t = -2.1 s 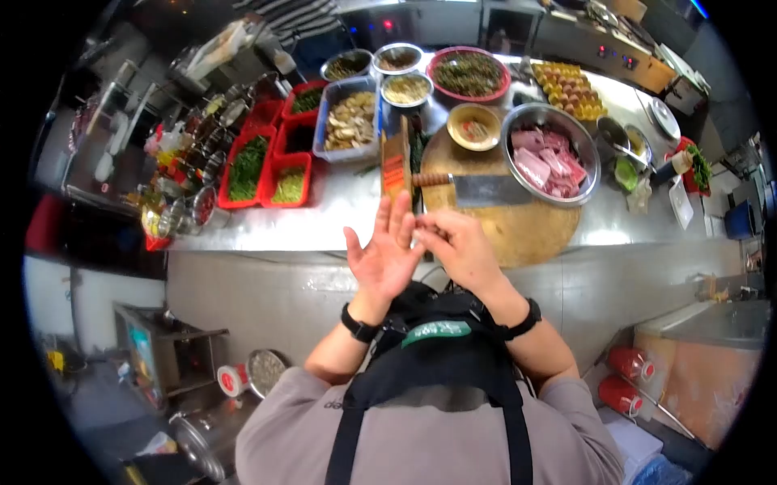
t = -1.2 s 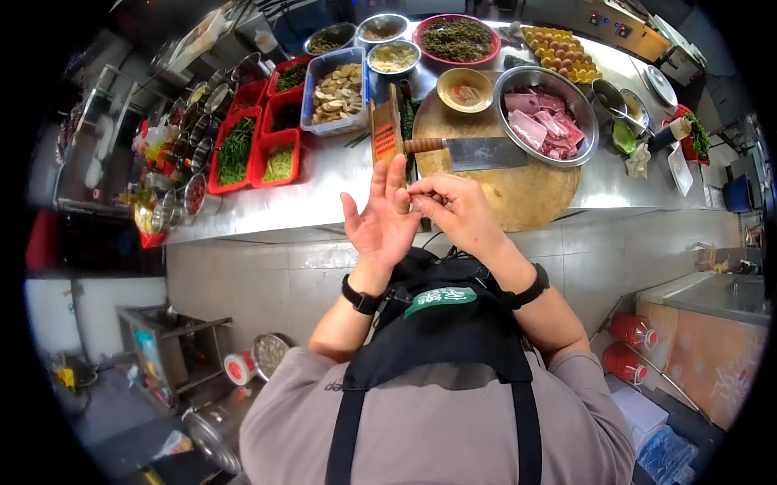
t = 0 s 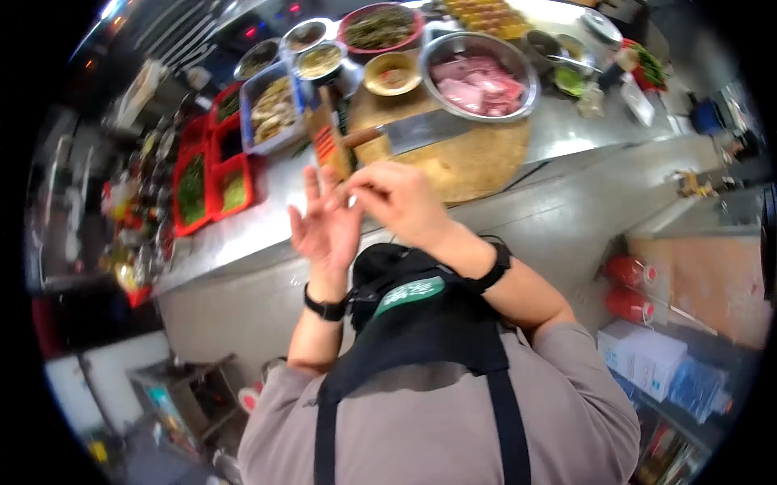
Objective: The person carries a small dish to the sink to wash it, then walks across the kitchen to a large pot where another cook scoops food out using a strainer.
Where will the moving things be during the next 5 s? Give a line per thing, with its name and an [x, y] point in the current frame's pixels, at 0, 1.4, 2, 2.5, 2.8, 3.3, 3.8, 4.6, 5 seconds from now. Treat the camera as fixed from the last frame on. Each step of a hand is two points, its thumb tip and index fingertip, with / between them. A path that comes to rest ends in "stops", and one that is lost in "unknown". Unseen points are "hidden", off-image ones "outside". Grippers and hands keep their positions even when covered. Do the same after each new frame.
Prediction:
right hand: [359, 193]/[356, 184] [353, 192]/[353, 187] [351, 173]/[348, 161] [347, 165]/[348, 159] [349, 159]/[348, 155] [346, 155]/[343, 159] [346, 153]/[343, 161] [336, 182]/[338, 174] [337, 184]/[334, 177]

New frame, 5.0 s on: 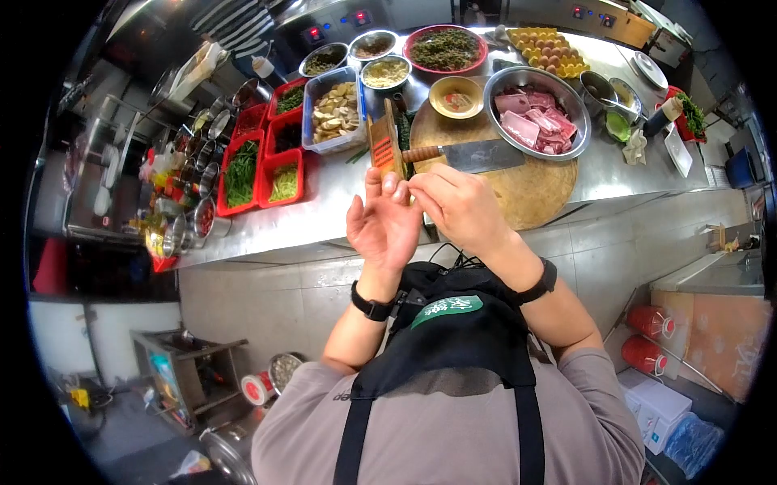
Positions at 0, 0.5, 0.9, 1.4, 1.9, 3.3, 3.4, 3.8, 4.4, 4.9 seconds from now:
small yellow dish with red print: [456, 98] [456, 98] [456, 98] [456, 98] [456, 98] [483, 181] [516, 199] [610, 247] [699, 301] [720, 272]
left hand: [349, 201]/[369, 172] [356, 201]/[371, 174] [354, 203]/[369, 177] [339, 203]/[356, 179] [340, 210]/[355, 200] [362, 230]/[373, 229] [392, 225]/[402, 225] [514, 242]/[518, 251] [674, 267]/[673, 275] [702, 234]/[701, 240]
right hand: [419, 194]/[417, 187] [415, 196]/[416, 194] [416, 194]/[416, 193] [433, 183]/[434, 182] [433, 204]/[440, 205] [518, 203]/[509, 201] [543, 225]/[537, 223] [604, 276]/[601, 274] [680, 318]/[677, 315] [706, 291]/[704, 288]

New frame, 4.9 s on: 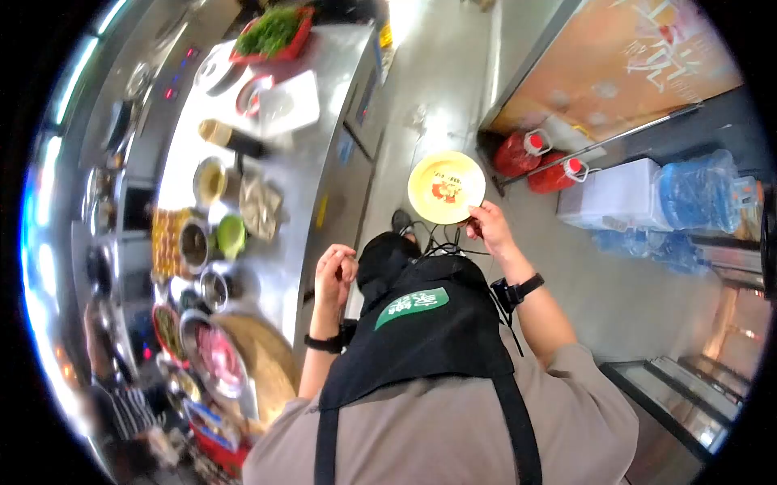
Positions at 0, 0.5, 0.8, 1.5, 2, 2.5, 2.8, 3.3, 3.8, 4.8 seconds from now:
small yellow dish with red print: [446, 187] [482, 9] outside outside outside [478, 7] [418, 23] [292, 75] [318, 89] [340, 116]
long-handled floor squeegee: [589, 149] [589, 149] [589, 149] [589, 149] [611, 157] [595, 156] [567, 142] [545, 114] [469, 87] [393, 116]
left hand: [340, 251]/[351, 254] [402, 29]/[411, 32] outside outside [458, 18]/[461, 25] [442, 47]/[449, 53] [391, 79]/[400, 86] [304, 129]/[314, 132] [314, 147]/[323, 148] [316, 169]/[319, 163]
right hand: [471, 208]/[464, 209] [500, 69]/[494, 70] [494, 2]/[486, 3] [613, 75]/[614, 79] [674, 89]/[672, 95] [675, 97]/[673, 101] [612, 65]/[615, 68] outside outside/[429, 0] [334, 57]/[331, 51]

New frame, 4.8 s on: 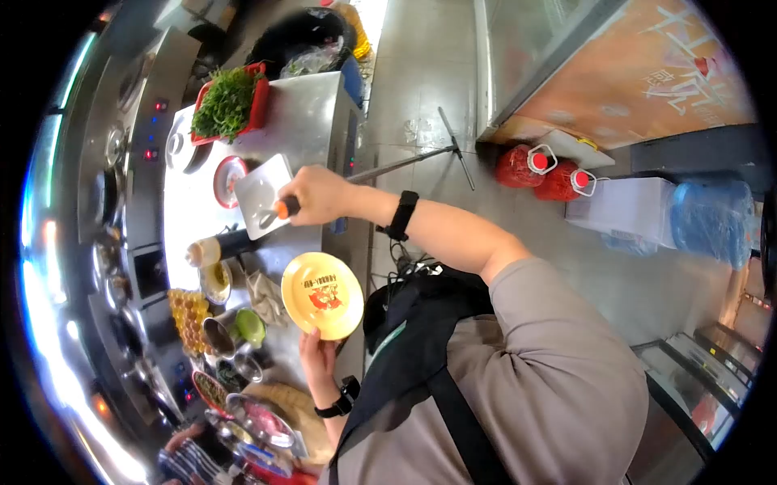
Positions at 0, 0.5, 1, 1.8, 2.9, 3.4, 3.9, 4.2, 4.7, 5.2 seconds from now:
small yellow dish with red print: [322, 296] [285, 341] [275, 363] [272, 397] [318, 378] [392, 471] outside outside outside outside
long-handled floor squeegee: [382, 170] [373, 212] [363, 257] [272, 332] [377, 468] outside outside outside outside [188, 465]
left hand: [316, 330]/[317, 313] [287, 372]/[294, 361] [279, 383]/[290, 380] [284, 414]/[290, 409] [328, 403]/[334, 395] [413, 480]/[410, 471] outside outside outside outside
right hand: [291, 220]/[284, 210] [264, 198]/[269, 197] [339, 95]/[348, 101] [234, 197]/[247, 191] [419, 291]/[430, 274] outside outside outside [187, 473]/[192, 473] [238, 464]/[247, 466]

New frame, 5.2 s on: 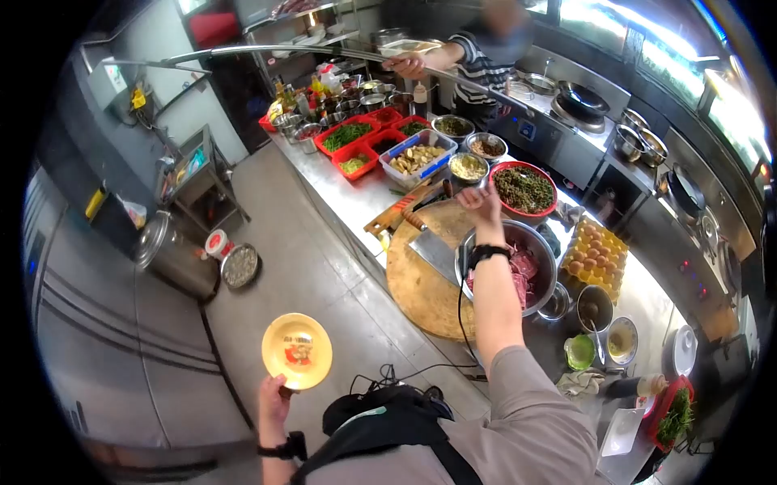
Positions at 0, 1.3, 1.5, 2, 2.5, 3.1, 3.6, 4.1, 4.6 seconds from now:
small yellow dish with red print: [297, 352] [411, 469] outside outside outside hidden hidden hidden hidden
left hand: [280, 376]/[289, 371] [378, 472]/[383, 473] outside outside outside unknown
right hand: [492, 183]/[476, 184] [428, 480]/[423, 467] outside outside outside unknown

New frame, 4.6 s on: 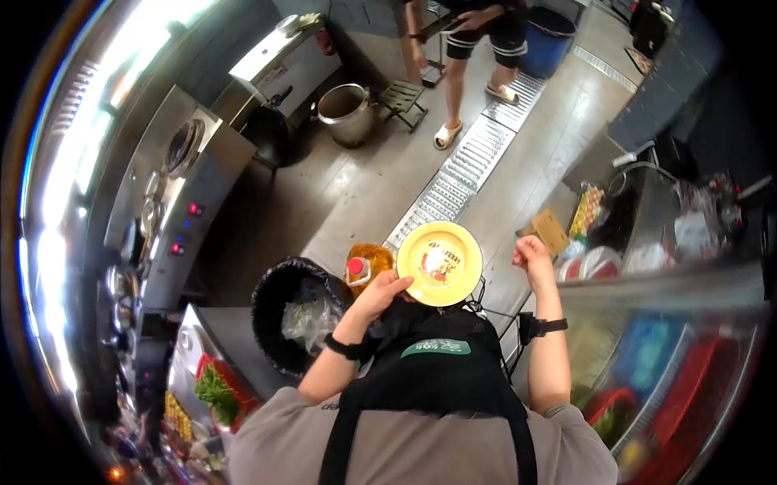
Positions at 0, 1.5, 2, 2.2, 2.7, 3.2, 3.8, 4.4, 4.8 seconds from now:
small yellow dish with red print: [439, 263] [537, 13] outside [600, 1] outside outside outside outside outside
left hand: [411, 277]/[419, 282] [529, 9]/[530, 14] outside outside outside outside outside outside outside
right hand: [520, 243]/[519, 245] [581, 45]/[585, 45] [615, 46]/[616, 46] [627, 48]/[627, 48] [628, 13]/[627, 13] [641, 26]/[641, 27] [638, 4]/[639, 6] [641, 5]/[641, 6] outside

